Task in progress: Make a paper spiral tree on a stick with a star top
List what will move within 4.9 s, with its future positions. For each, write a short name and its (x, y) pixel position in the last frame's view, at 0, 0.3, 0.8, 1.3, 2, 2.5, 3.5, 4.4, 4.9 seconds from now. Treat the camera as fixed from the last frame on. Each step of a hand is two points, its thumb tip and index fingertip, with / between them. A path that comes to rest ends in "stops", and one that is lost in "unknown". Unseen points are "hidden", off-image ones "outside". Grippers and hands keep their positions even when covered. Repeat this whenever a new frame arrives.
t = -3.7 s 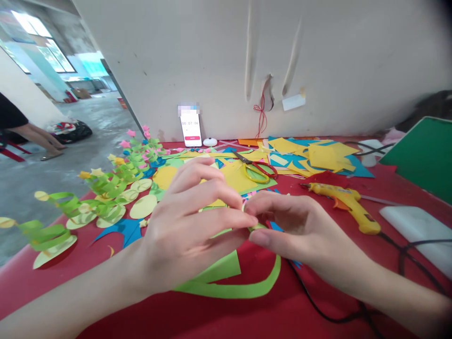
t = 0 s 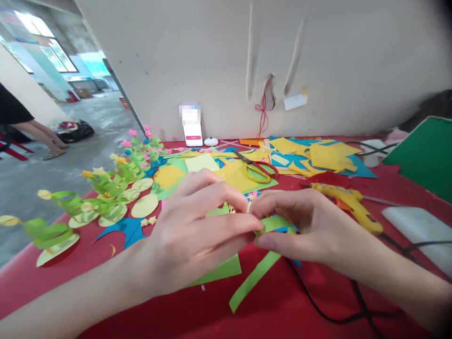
long green paper strip: (272, 258) (302, 276) (299, 291) (300, 290) (289, 293) (290, 309) (272, 297) (277, 278) (286, 293)
left hand: (252, 227)/(261, 227) (253, 225)/(268, 234) (254, 224)/(260, 229) (255, 231)/(259, 237) (253, 237)/(250, 247) (256, 243)/(267, 254) (252, 249)/(266, 266) (250, 237)/(271, 235) (249, 250)/(271, 257)
right hand: (252, 238)/(250, 230) (249, 240)/(250, 237) (248, 252)/(245, 234) (247, 239)/(251, 245) (244, 264)/(250, 250) (258, 256)/(257, 248) (256, 269)/(260, 264) (264, 247)/(265, 239) (267, 261)/(262, 253)

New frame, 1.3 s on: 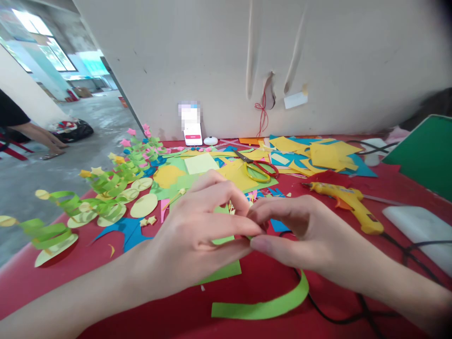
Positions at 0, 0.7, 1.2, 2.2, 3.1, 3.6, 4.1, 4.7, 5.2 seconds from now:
long green paper strip: (301, 292) (289, 295) (291, 312) (272, 299) (278, 280) (286, 295) (271, 293) (295, 307) (275, 292)
left hand: (255, 231)/(260, 238) (253, 238)/(250, 248) (256, 243)/(267, 255) (252, 250)/(266, 267) (250, 238)/(272, 235) (249, 251)/(271, 258) (253, 230)/(263, 235) (253, 244)/(264, 252) (258, 243)/(260, 250)
right hand: (247, 240)/(251, 245) (244, 265)/(250, 251) (258, 257)/(257, 249) (256, 270)/(260, 265) (264, 247)/(265, 240) (267, 262)/(262, 254) (248, 251)/(248, 240) (252, 252)/(259, 250) (250, 235)/(245, 177)

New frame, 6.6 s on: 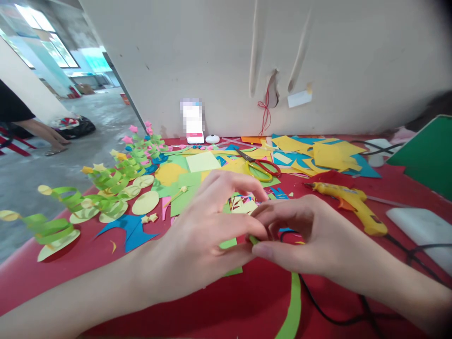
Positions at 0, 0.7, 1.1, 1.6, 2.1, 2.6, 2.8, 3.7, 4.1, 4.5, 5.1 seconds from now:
long green paper strip: (295, 299) (292, 296) (287, 298) (278, 287) (266, 284) (305, 299) (282, 282) (295, 268) (292, 277) (284, 280) (287, 292)
left hand: (257, 237)/(262, 244) (256, 235)/(262, 248) (258, 240)/(253, 249) (255, 239)/(272, 256) (254, 232)/(253, 250) (252, 241)/(269, 253) (254, 231)/(270, 244) (259, 230)/(257, 237) (259, 227)/(268, 232) (256, 227)/(254, 243) (255, 240)/(269, 250)
right hand: (250, 247)/(250, 249) (256, 260)/(255, 249) (249, 256)/(247, 253) (254, 249)/(250, 251) (246, 259)/(242, 248) (257, 250)/(251, 248) (253, 246)/(249, 240) (250, 244)/(240, 237) (250, 231)/(238, 231) (250, 254)/(241, 240) (255, 249)/(253, 257)

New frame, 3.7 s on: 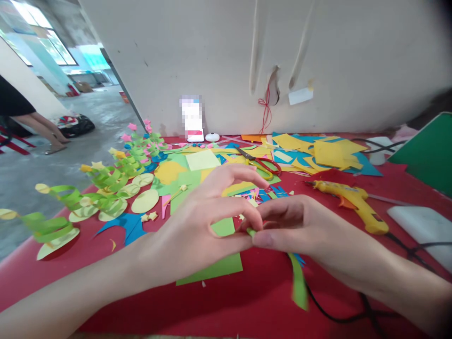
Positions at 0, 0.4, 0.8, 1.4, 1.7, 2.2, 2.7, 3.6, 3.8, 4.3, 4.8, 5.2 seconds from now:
long green paper strip: (297, 267) (294, 276) (286, 279) (289, 292) (277, 282) (294, 278) (274, 273) (284, 269) (296, 286) (307, 273) (305, 275) (293, 284)
left hand: (260, 229)/(258, 236) (260, 226)/(269, 231) (256, 226)/(255, 242) (256, 239)/(270, 249) (257, 228)/(270, 241) (257, 231)/(258, 243) (254, 230)/(259, 247) (260, 222)/(264, 229) (261, 240)/(269, 248) (256, 225)/(256, 236) (261, 233)/(271, 243) (259, 231)/(259, 246)
right hand: (251, 243)/(241, 235) (250, 230)/(239, 230) (251, 253)/(241, 239) (255, 248)/(253, 256) (252, 247)/(250, 244) (247, 247)/(245, 247) (245, 253)/(241, 247) (248, 237)/(241, 235) (248, 248)/(244, 249) (245, 244)/(241, 240) (251, 254)/(248, 245) (248, 255)/(243, 242)

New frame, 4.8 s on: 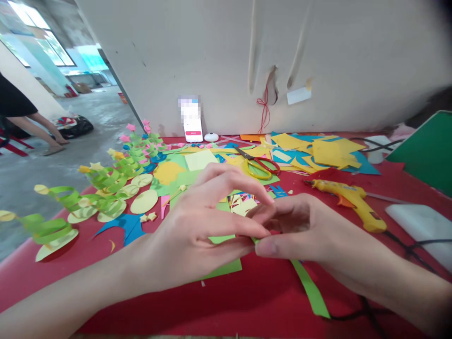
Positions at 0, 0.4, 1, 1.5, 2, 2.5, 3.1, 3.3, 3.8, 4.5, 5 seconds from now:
long green paper strip: (302, 273) (290, 281) (286, 284) (301, 281) (296, 277) (253, 244) (275, 269) (258, 246) (256, 241) (252, 245) (268, 263)
left hand: (259, 232)/(269, 241) (257, 230)/(257, 244) (256, 243)/(260, 254) (253, 230)/(247, 243) (255, 238)/(272, 250) (256, 235)/(252, 246) (256, 237)/(269, 250) (255, 234)/(261, 247) (259, 237)/(264, 244) (253, 232)/(258, 246) (251, 230)/(267, 243)
right hand: (249, 252)/(246, 244) (247, 254)/(241, 241) (249, 251)/(244, 254) (247, 259)/(241, 243) (253, 251)/(248, 246) (245, 260)/(241, 240) (254, 252)/(250, 249) (253, 261)/(246, 248) (249, 247)/(246, 248) (245, 253)/(243, 246) (250, 245)/(244, 243)

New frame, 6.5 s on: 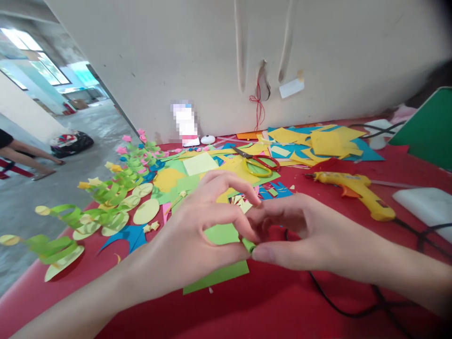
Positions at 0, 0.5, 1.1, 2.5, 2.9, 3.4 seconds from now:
long green paper strip: (249, 246) (260, 250) (258, 250) (247, 243) (269, 219) (263, 224)
left hand: (255, 244)/(249, 252) (259, 250)/(274, 256) (257, 245)/(264, 253) (252, 235)/(264, 229) (247, 238)/(273, 213) (263, 233)/(277, 227)
right hand: (249, 254)/(246, 249) (255, 250)/(254, 258) (257, 252)/(259, 255) (248, 253)/(250, 239) (270, 222)/(273, 212) (268, 223)/(266, 218)

